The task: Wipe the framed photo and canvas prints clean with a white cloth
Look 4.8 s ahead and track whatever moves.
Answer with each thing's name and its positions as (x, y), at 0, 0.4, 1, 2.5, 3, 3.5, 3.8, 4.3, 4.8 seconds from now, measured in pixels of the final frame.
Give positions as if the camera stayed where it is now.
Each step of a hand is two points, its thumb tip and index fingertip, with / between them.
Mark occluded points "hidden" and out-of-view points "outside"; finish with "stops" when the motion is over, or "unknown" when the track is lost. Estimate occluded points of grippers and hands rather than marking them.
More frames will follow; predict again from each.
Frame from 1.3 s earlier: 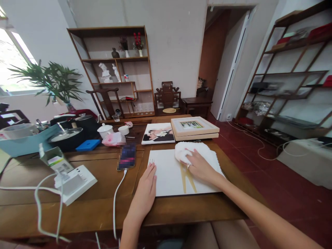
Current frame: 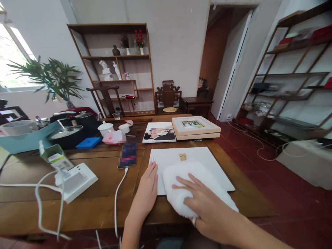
white cloth: (194, 187) (182, 155) (184, 181) (217, 175) (205, 155) (221, 179) (202, 151) (220, 184) (204, 156)
right hand: (197, 214)/(182, 212) (174, 163)/(172, 163) (191, 206)/(181, 206) (217, 191)/(209, 190) (201, 166)/(196, 164) (224, 199)/(207, 190) (194, 152)/(195, 151) (220, 204)/(206, 188) (197, 158)/(196, 153)

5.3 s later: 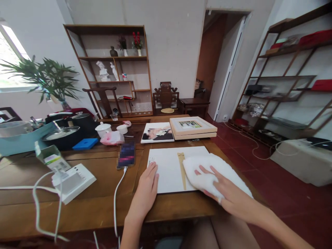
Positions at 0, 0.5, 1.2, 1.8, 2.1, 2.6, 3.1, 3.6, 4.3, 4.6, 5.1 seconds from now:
white cloth: (212, 176) (202, 154) (209, 174) (197, 163) (197, 187) (183, 153) (188, 179) (180, 156) (183, 158) (166, 154) (198, 151)
right hand: (206, 192)/(203, 190) (191, 162)/(189, 159) (209, 191)/(202, 187) (186, 174)/(180, 172) (203, 217)/(193, 218) (179, 166)/(171, 163) (192, 202)/(183, 201) (171, 167)/(166, 163) (178, 167)/(174, 164) (156, 162)/(153, 161) (191, 154)/(186, 155)

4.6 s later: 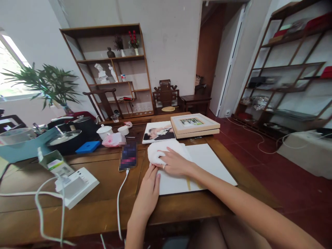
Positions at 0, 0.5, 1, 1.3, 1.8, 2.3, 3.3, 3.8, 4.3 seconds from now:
white cloth: (168, 154) (201, 149) (220, 175) (205, 152) (220, 178) (209, 152) (214, 166) (207, 163) (212, 170)
right hand: (158, 162)/(155, 162) (194, 152)/(189, 153) (221, 191)/(214, 183) (202, 158)/(195, 154) (225, 200)/(218, 201) (204, 161)/(200, 158) (213, 178)/(208, 171) (204, 177)/(196, 172) (202, 169)/(199, 161)

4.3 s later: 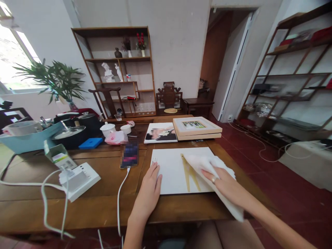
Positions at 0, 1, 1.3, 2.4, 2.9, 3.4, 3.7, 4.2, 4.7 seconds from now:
white cloth: (213, 173) (191, 172) (186, 154) (177, 159) (186, 179) (167, 154) (183, 150) (200, 150) (222, 185)
right hand: (203, 171)/(200, 164) (201, 189)/(191, 186) (183, 166)/(173, 157) (182, 177)/(168, 171) (203, 198)/(186, 197) (164, 163)/(153, 162) (178, 157)/(172, 154) (197, 157)/(191, 155) (237, 208)/(218, 198)

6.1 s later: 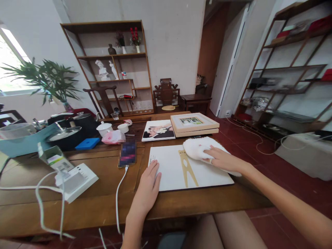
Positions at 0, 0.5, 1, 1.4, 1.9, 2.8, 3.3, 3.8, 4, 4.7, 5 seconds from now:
white cloth: (206, 151) (210, 158) (208, 158) (190, 158) (194, 157) (186, 172) (177, 151) (182, 176) (181, 155) (189, 146) (212, 157)
right hand: (205, 160)/(199, 156) (214, 170)/(205, 165) (200, 160)/(194, 156) (194, 178)/(180, 171) (192, 165)/(185, 161) (197, 193)/(182, 185) (173, 164)/(164, 157) (196, 195)/(180, 192) (184, 167)/(174, 163) (186, 148)/(182, 149) (216, 170)/(208, 165)

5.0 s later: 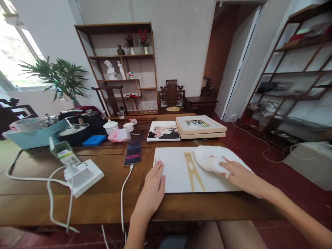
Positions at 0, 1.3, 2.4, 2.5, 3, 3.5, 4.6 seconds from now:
white cloth: (219, 161) (226, 181) (195, 165) (195, 155) (192, 177) (189, 159) (178, 150)
right hand: (224, 174)/(214, 169) (239, 206)/(219, 195) (199, 179)/(190, 177) (189, 161)/(183, 159) (198, 202)/(181, 197) (187, 170)/(177, 165) (170, 155)/(167, 154)

